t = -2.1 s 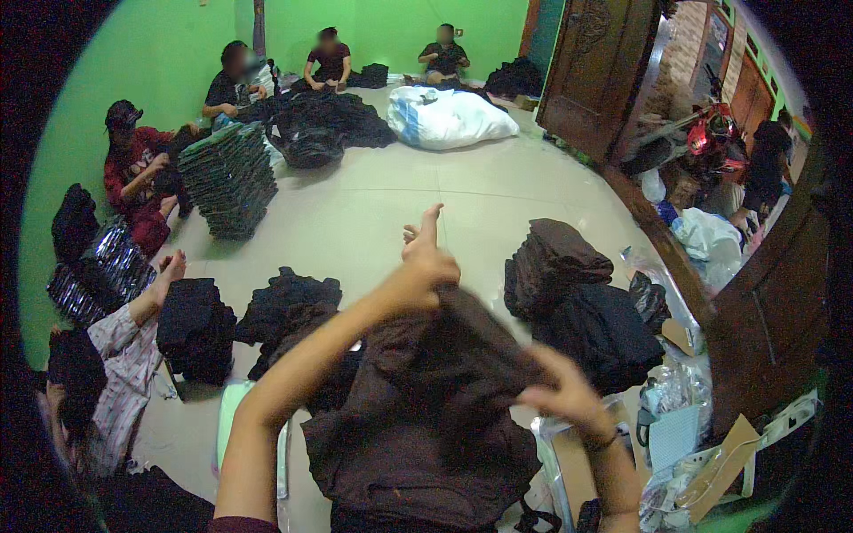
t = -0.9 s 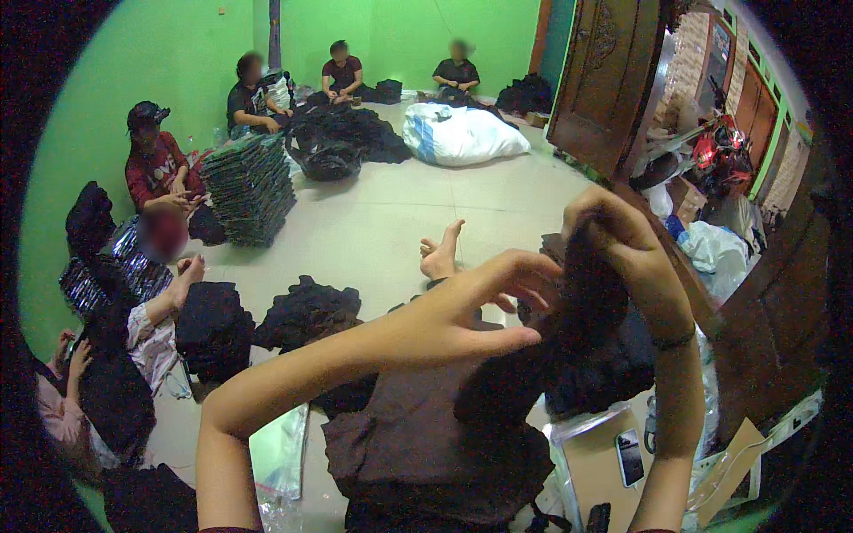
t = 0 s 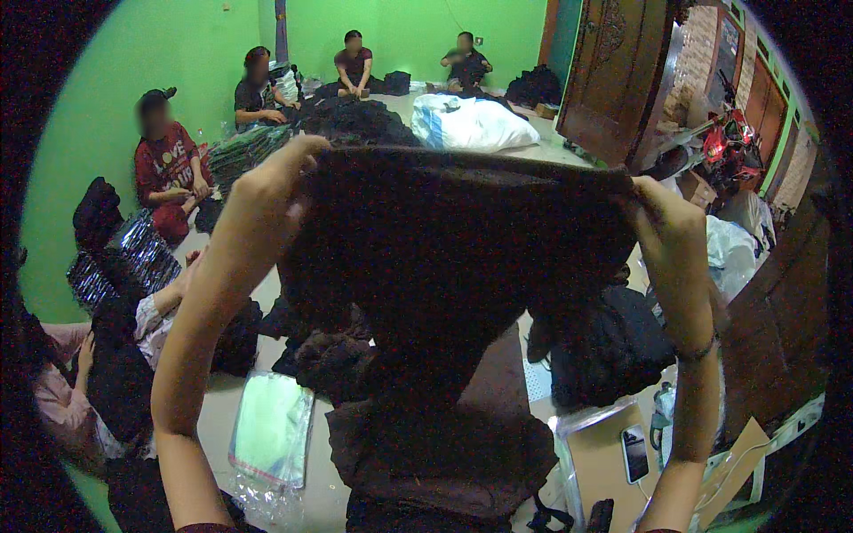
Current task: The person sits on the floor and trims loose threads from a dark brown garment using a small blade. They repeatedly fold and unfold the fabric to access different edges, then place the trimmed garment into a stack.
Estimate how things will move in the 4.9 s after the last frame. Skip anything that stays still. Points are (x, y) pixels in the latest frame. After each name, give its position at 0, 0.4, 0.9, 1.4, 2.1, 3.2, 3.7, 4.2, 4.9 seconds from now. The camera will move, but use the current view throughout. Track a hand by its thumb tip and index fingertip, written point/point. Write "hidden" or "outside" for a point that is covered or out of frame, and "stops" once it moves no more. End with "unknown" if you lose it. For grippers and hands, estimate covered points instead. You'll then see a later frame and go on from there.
dark brown shirt: (456, 253) (462, 262) (487, 216) (449, 403) (448, 379) (451, 388) stops
left hand: (299, 188)/(324, 149) (261, 183)/(274, 142) (276, 197)/(294, 167) (374, 398)/(380, 385) (392, 293)/(396, 297) outside outside unknown
right hand: (629, 208)/(621, 181) (665, 186)/(655, 154) (659, 224)/(658, 201) (525, 432)/(525, 425) (518, 303)/(518, 299) outside outside outside (504, 483)/(494, 455)

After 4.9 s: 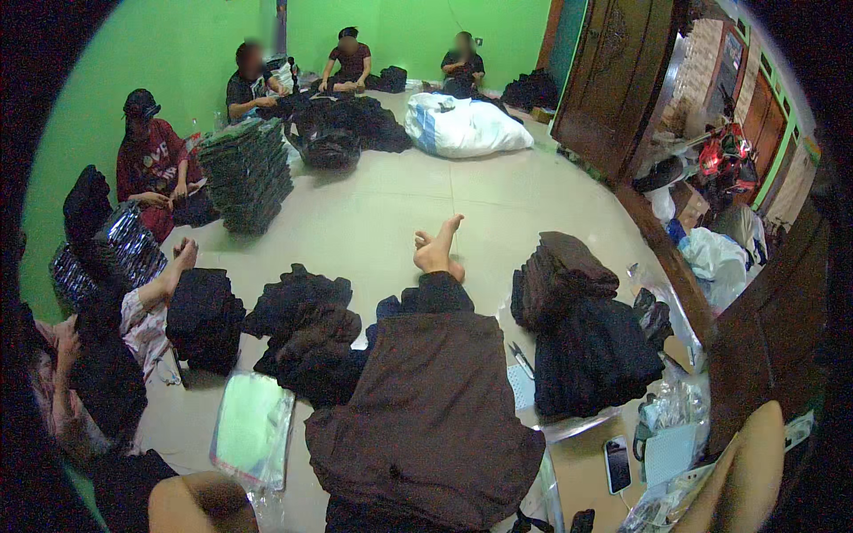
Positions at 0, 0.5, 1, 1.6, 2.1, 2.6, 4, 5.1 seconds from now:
dark brown shirt: (320, 336) (320, 336) (320, 336) (320, 336) (320, 336) (320, 336) (297, 314) (433, 357)
left hand: outside outside (382, 490)/(387, 459) (374, 386)/(378, 375) (388, 320)/(384, 316) (431, 359)/(414, 330) (270, 292)/(268, 294) (413, 426)/(409, 415)
right hand: (479, 507)/(471, 476) (410, 267)/(419, 264) (402, 246)/(410, 247) outside (489, 331)/(499, 328) (448, 351)/(477, 328) (460, 350)/(482, 322) (504, 461)/(494, 428)

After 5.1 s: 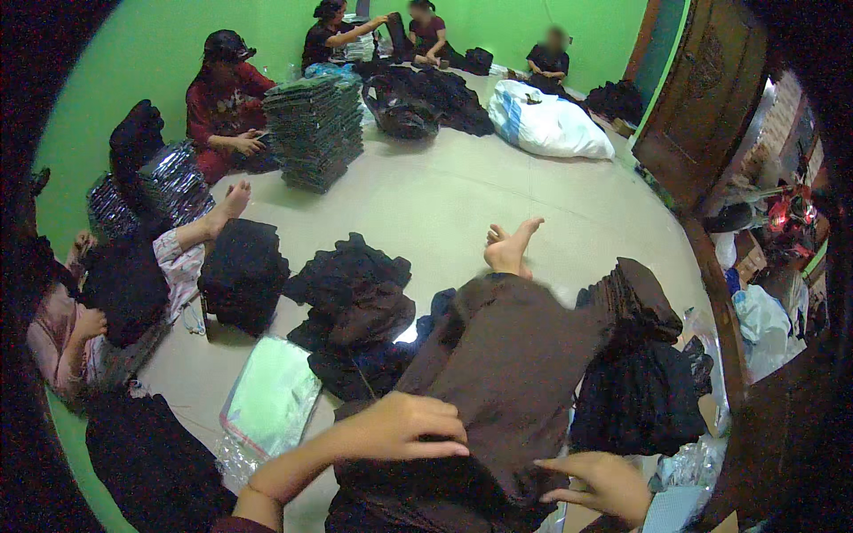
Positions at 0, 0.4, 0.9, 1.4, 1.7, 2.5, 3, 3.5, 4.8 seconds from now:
dark brown shirt: (500, 380) (480, 398) (479, 394) (484, 389) (507, 373) (508, 385) (499, 396) (482, 395) (494, 354)
left hand: (465, 457)/(462, 442) (451, 466)/(460, 455) (430, 477)/(438, 461) (492, 478)/(501, 462) (539, 354)/(535, 346) (542, 392)/(540, 376) (507, 406)/(506, 383) (479, 398)/(476, 367) (349, 265)/(353, 248)
right hand: (542, 503)/(539, 466) (461, 470)/(463, 450) (463, 478)/(470, 467) (499, 418)/(513, 410) (523, 466)/(521, 454) (539, 395)/(576, 377) (536, 403)/(569, 383) (534, 409)/(562, 388) (659, 381)/(671, 355)

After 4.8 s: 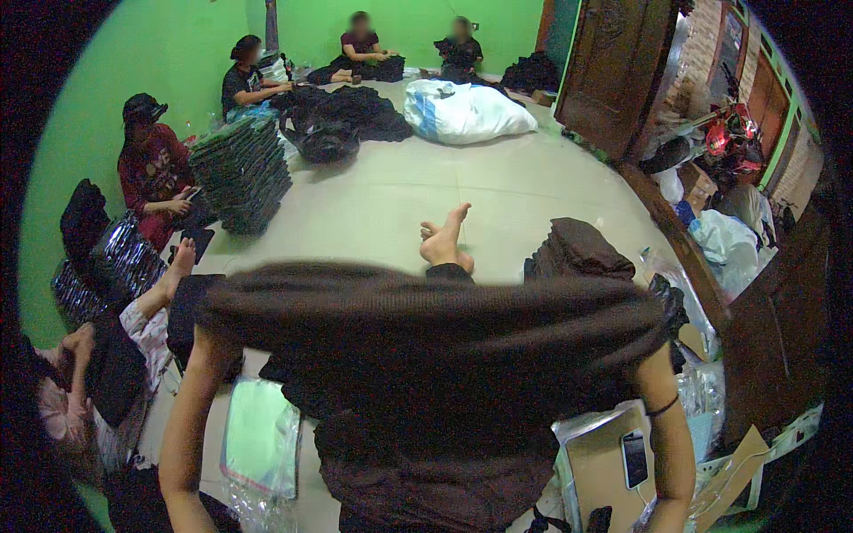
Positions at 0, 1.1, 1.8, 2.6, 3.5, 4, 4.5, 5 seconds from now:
dark brown shirt: (433, 340) (438, 392) (444, 382) (479, 222) (447, 410) (445, 401) (444, 406) (446, 414)
left hand: (282, 291)/(283, 275) (387, 419)/(386, 410) (378, 355)/(367, 337) (311, 173)/(304, 151) (406, 328)/(394, 324) (388, 313)/(379, 313) (333, 434)/(329, 419) (441, 495)/(446, 464)
right hand: (614, 325)/(619, 296) (500, 436)/(498, 421) (534, 367)/(531, 358) (654, 227)/(664, 205) (505, 331)/(516, 325) (513, 311)/(524, 304) (563, 430)/(568, 425) (514, 489)/(514, 481)

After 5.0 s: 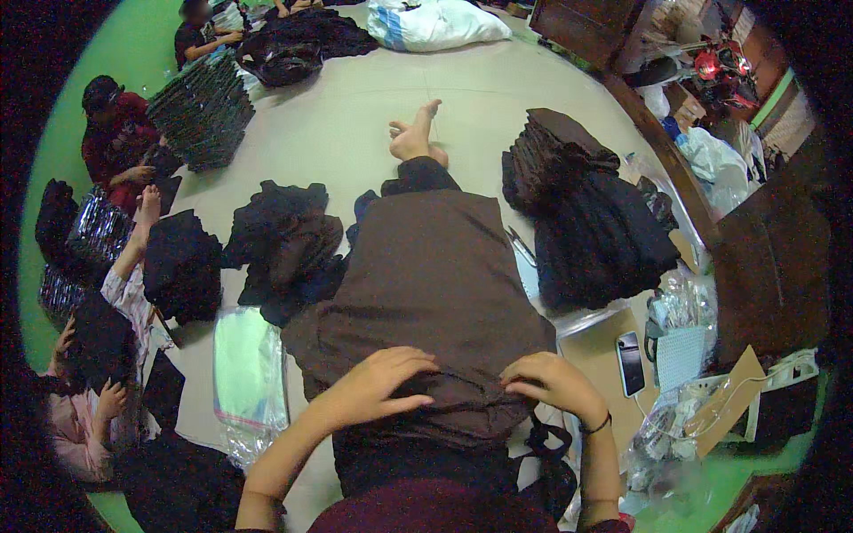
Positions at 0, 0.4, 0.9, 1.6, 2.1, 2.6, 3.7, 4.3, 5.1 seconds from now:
left hand: (430, 400)/(431, 364) (474, 395)/(473, 367) (479, 374)/(473, 355) (477, 404)/(478, 370) (469, 382)/(471, 344) (464, 365)/(469, 334) (469, 368)/(472, 329) (468, 367)/(469, 329) (462, 353)/(467, 322)
right hand: (508, 391)/(508, 381) (503, 434)/(502, 419) (487, 446)/(489, 434) (486, 429)/(492, 411) (490, 441)/(495, 422) (470, 441)/(477, 422) (474, 439)/(470, 425) (462, 442)/(461, 426) (471, 442)/(478, 430)

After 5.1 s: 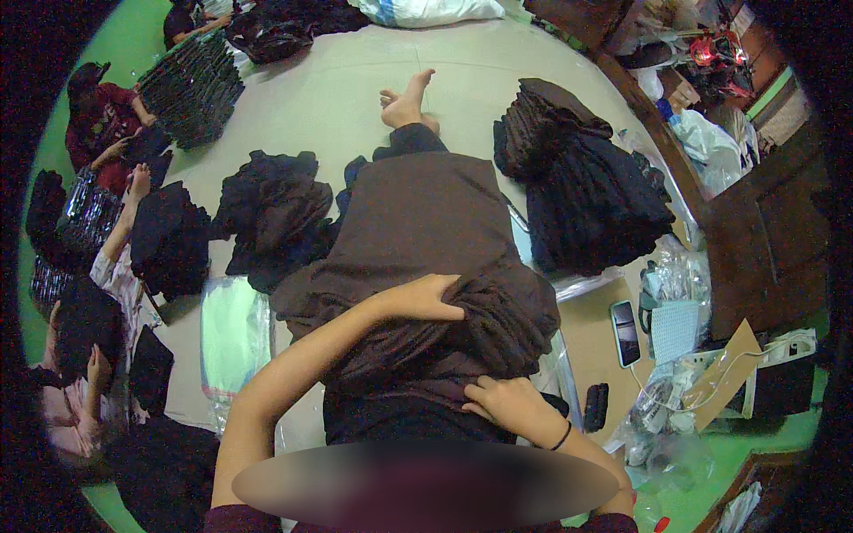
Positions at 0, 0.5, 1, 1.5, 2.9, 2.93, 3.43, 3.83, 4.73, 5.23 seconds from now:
dark brown shirt: (421, 256) (424, 253) (422, 254) (421, 255) (416, 261) (416, 262) (417, 260) (416, 253) (404, 252) (410, 251)
stack of brown shirts: (421, 290) (424, 288) (422, 284) (422, 284) (416, 276) (416, 276) (417, 274) (418, 267) (409, 296) (410, 288)
left hand: (456, 315)/(460, 284) (457, 309)/(461, 279) (453, 330)/(452, 271) (460, 366)/(452, 287) (349, 240)/(337, 238) (352, 237)/(343, 239) (356, 213)/(360, 231) (348, 192)/(365, 202) (321, 286)/(325, 271) (354, 221)/(363, 203)
right hand: (467, 409)/(474, 397) (480, 383)/(478, 375) (451, 384)/(456, 370) (478, 352)/(493, 350) (486, 230)/(477, 247) (487, 232)/(478, 251) (492, 217)/(479, 232) (482, 212)/(476, 211) (516, 295)/(491, 264) (478, 337)/(469, 284)

